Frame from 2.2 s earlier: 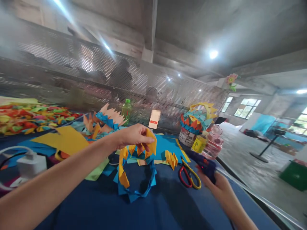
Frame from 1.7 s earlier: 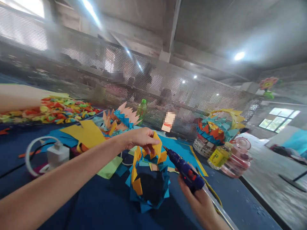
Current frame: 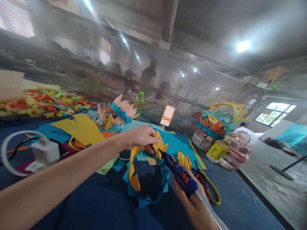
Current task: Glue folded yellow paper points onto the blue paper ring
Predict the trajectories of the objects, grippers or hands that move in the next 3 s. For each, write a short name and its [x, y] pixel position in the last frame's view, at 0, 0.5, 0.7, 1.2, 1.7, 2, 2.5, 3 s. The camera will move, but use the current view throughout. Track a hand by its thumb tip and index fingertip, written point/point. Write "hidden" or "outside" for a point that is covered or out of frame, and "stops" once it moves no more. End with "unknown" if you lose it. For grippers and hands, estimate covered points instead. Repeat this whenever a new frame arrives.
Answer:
dark blue hot glue gun: [181, 174] [181, 173] [180, 173] [179, 174] [176, 172] [189, 173] [269, 212] [270, 217]
folded yellow paper point: [158, 144] [157, 141] [157, 141] [156, 138] [152, 136] [154, 138] [160, 143] [161, 143]
left hand: [164, 143]/[156, 146] [163, 140]/[156, 145] [164, 139]/[157, 144] [163, 137]/[156, 142] [164, 137]/[155, 139] [163, 139]/[154, 141] [167, 141]/[163, 149] [168, 142]/[164, 148]
right hand: [177, 181]/[173, 176] [177, 181]/[173, 175] [176, 184]/[175, 172] [176, 182]/[173, 174] [176, 183]/[173, 175] [190, 180]/[188, 172] [263, 216]/[264, 208] [276, 227]/[274, 218]

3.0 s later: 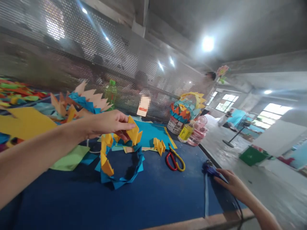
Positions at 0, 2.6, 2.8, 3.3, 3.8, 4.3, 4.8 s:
dark blue hot glue gun: [213, 171] [218, 176] stops
blue paper ring with yellow points: [121, 163] [130, 162] [129, 163] [128, 165] [128, 164] [127, 163] [126, 165]
folded yellow paper point: [133, 130] [130, 180] [129, 180] [129, 182] [126, 181] [123, 189] [124, 187]
left hand: [139, 129]/[136, 135] [130, 182]/[123, 197] [132, 182]/[124, 197] [131, 184]/[128, 199] [133, 185]/[141, 182] [110, 205]/[143, 175] [117, 191]/[130, 180]
right hand: [217, 176]/[217, 171] [130, 191]/[129, 197] [131, 190]/[129, 196] [133, 189]/[129, 197] [133, 189]/[129, 196] [131, 189]/[128, 193] [131, 187]/[128, 193]

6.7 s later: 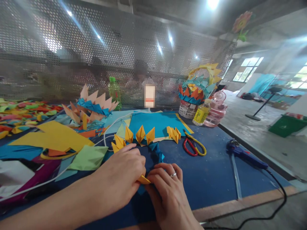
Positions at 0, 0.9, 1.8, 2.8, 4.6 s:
blue paper ring with yellow points: [141, 157] [139, 165] [141, 152] [136, 145] [136, 145]
folded yellow paper point: [144, 180] [141, 181] [125, 167] [115, 153] [115, 153]
left hand: [140, 178]/[137, 185] [114, 181]/[117, 154] [112, 164]/[123, 169] [169, 210]/[179, 216] [168, 166]/[169, 170]
right hand: [151, 184]/[144, 184] [174, 176]/[152, 166] [160, 171]/[150, 170] [183, 141]/[172, 131] unknown

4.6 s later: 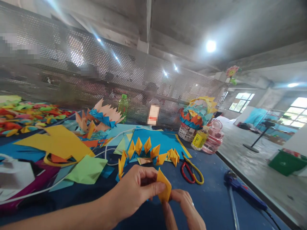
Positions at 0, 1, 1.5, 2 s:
folded yellow paper point: [164, 185] [163, 188] [163, 187] [165, 195]
left hand: [169, 188]/[169, 194] [169, 175]/[169, 181] [159, 158]/[164, 170] [178, 190]/[175, 198]

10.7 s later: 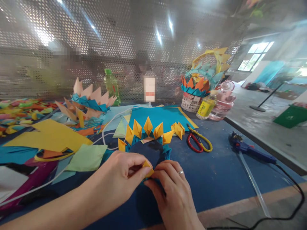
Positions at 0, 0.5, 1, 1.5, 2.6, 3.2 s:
blue paper ring with yellow points: [144, 153] [145, 152] [143, 154] [141, 159] [138, 162] [138, 163]
folded yellow paper point: [148, 169] [149, 171] [150, 177] [146, 181] [146, 182] [143, 181]
left hand: [149, 166]/[150, 179] [151, 171]/[154, 182] [150, 175]/[159, 171] [131, 176]/[141, 177] [132, 178]/[141, 173] [128, 182]/[140, 173]
right hand: [149, 179]/[150, 180] [149, 177]/[151, 180] [148, 179]/[147, 178] [147, 184]/[144, 181] [134, 184]/[143, 187] [137, 193]/[141, 181]

